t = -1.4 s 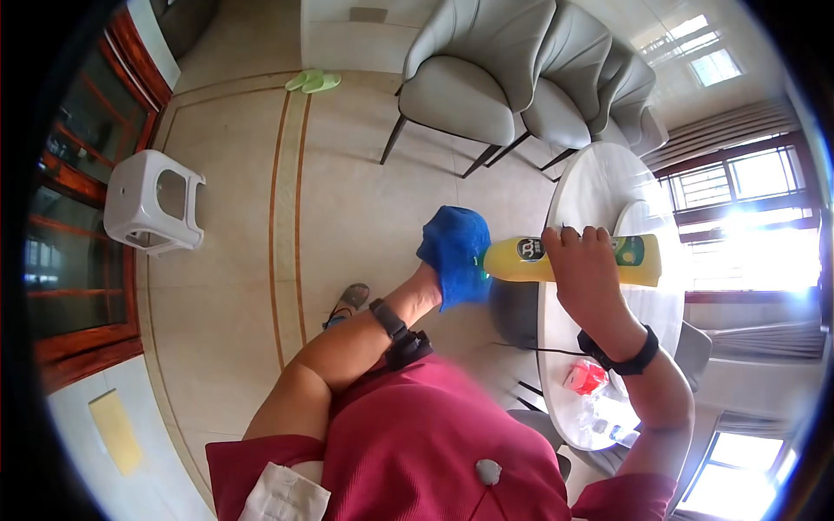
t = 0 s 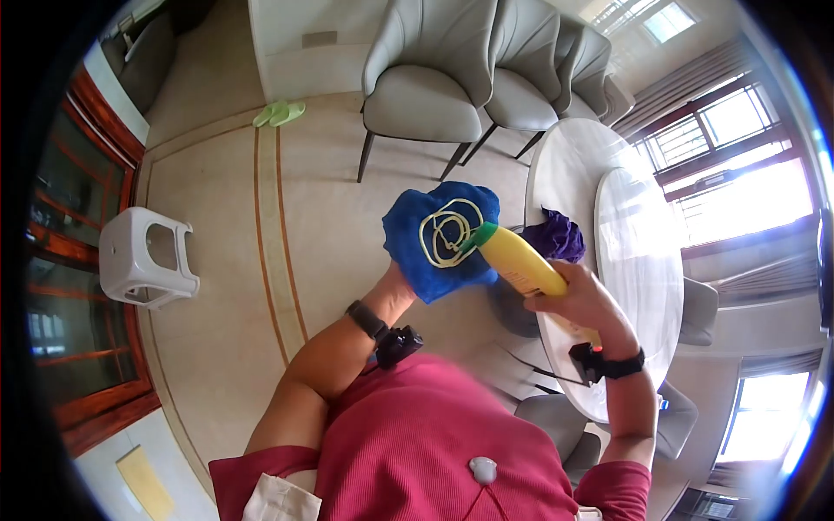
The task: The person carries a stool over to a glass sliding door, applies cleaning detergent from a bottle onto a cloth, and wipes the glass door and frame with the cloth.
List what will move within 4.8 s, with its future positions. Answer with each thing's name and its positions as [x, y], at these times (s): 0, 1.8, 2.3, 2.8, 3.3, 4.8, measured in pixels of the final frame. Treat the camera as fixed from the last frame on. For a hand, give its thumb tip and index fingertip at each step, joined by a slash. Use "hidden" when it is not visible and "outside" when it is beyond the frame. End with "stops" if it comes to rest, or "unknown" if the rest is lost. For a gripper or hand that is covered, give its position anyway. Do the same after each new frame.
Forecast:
blue cloth: [439, 238] [322, 315] [145, 341] [137, 243] [145, 247] hidden
white plastic stool: [146, 258] [146, 258] [146, 258] [146, 258] [140, 267] [105, 411]
left hand: [494, 256]/[484, 221] [328, 323]/[315, 300] [122, 320]/[132, 304] [136, 299]/[146, 303] [128, 292]/[143, 301] unknown
right hand: [530, 307]/[532, 276] [538, 304]/[526, 288] [148, 282]/[131, 307] [140, 205]/[133, 222] [139, 215]/[143, 227] unknown

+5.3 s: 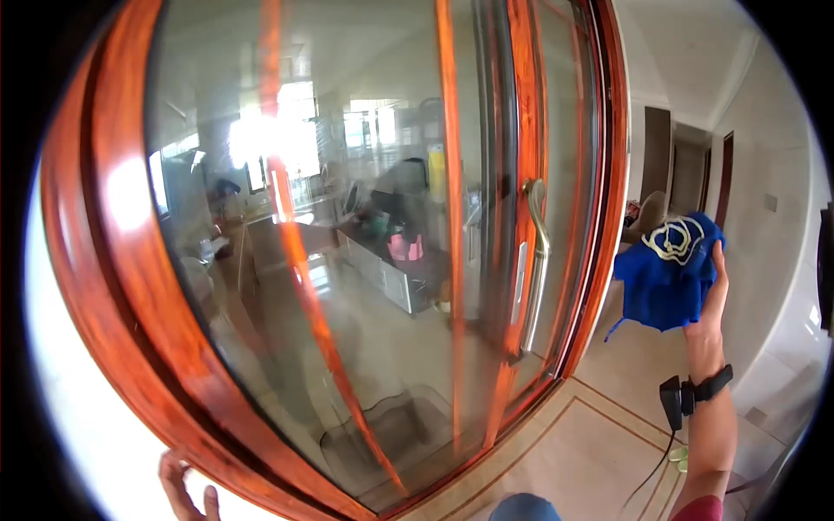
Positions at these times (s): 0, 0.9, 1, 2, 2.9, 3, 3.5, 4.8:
blue cloth: [669, 274] outside outside hidden hidden hidden [469, 192] [433, 289]
right hand: [718, 246]/[693, 234] outside outside unknown

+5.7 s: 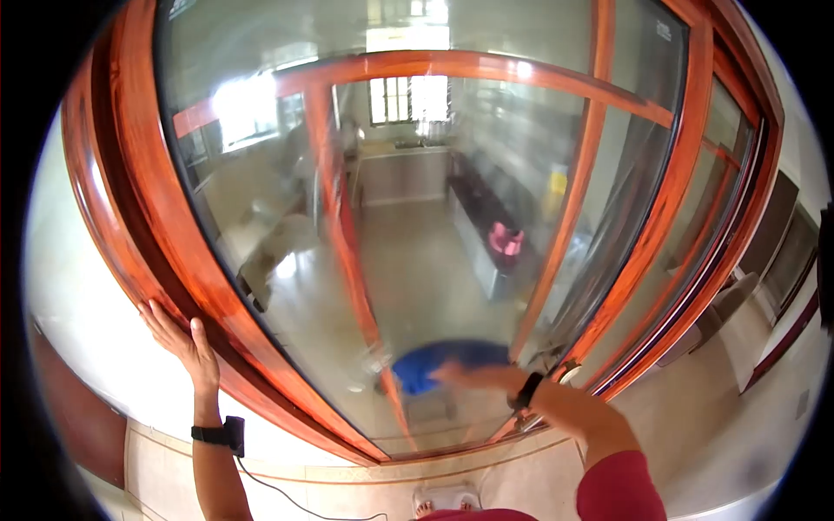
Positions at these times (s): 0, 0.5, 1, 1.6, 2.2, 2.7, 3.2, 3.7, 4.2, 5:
blue cloth: [440, 363] [384, 128] [360, 304] [319, 363] [213, 202] outside [664, 100] [673, 67] [679, 71] [486, 1]
left hand: [193, 319]/[149, 303] [192, 317]/[151, 301] [167, 419]/[155, 396] [214, 454]/[212, 439] [217, 435]/[216, 420] [184, 317]/[144, 302] stops
right hand: [437, 353]/[429, 353] [315, 151]/[311, 97] [367, 334]/[341, 321] [322, 377]/[302, 364] [227, 260]/[174, 219] outside [647, 77]/[675, 63] [664, 29]/[692, 25] [667, 36]/[684, 25] [460, 22]/outside

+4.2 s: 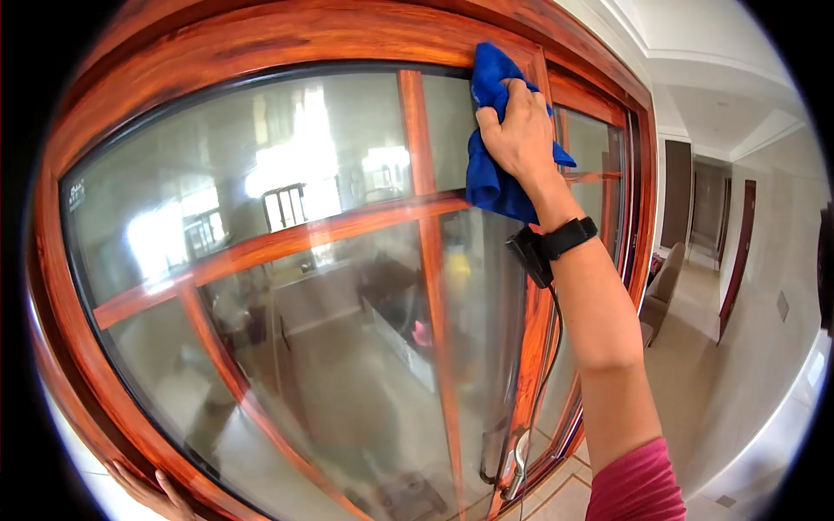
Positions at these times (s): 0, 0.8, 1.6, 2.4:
blue cloth: [508, 137] [281, 184] [135, 328] [128, 346]
right hand: [487, 107]/[505, 83] [267, 213]/[228, 160] [128, 377]/[92, 338] [71, 308]/[54, 263]

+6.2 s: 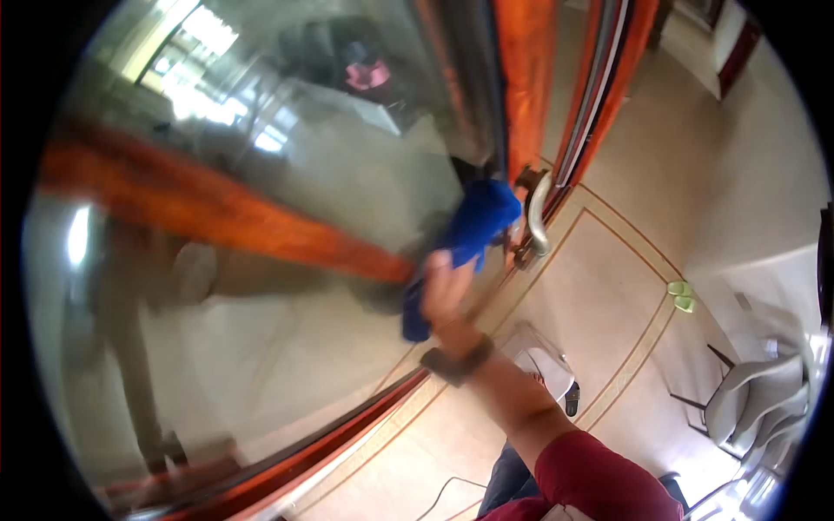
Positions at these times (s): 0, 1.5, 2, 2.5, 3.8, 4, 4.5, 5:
blue cloth: [463, 245] hidden hidden [435, 352] [430, 312] [435, 285] [426, 341] [308, 427]
left hand: outside [317, 458]/[289, 481] unknown
right hand: [444, 255]/[475, 236] [450, 324]/[457, 312] unknown

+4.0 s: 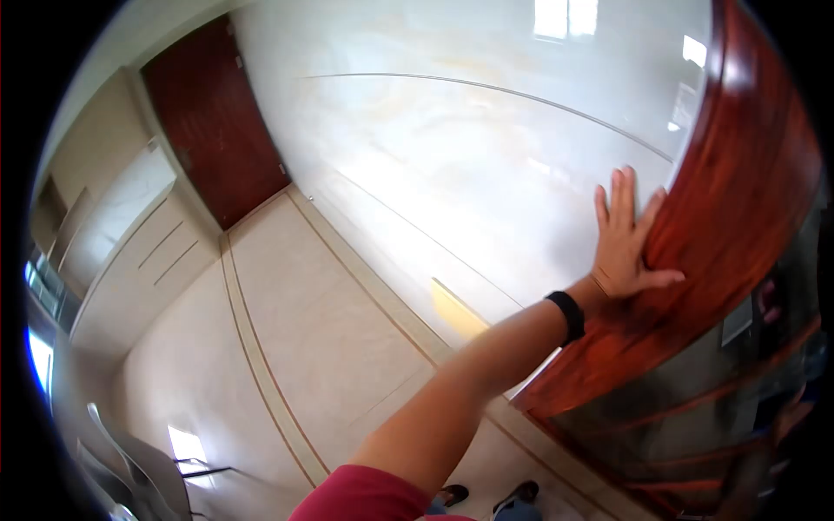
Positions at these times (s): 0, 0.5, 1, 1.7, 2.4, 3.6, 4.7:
blue cloth: [779, 412] [789, 416] hidden hidden [724, 288] [689, 350] [649, 365]
left hand: [677, 278]/[656, 187] [672, 278]/[653, 187] [675, 275]/[650, 185] [727, 226]/[704, 155] [718, 211]/[697, 150] unknown

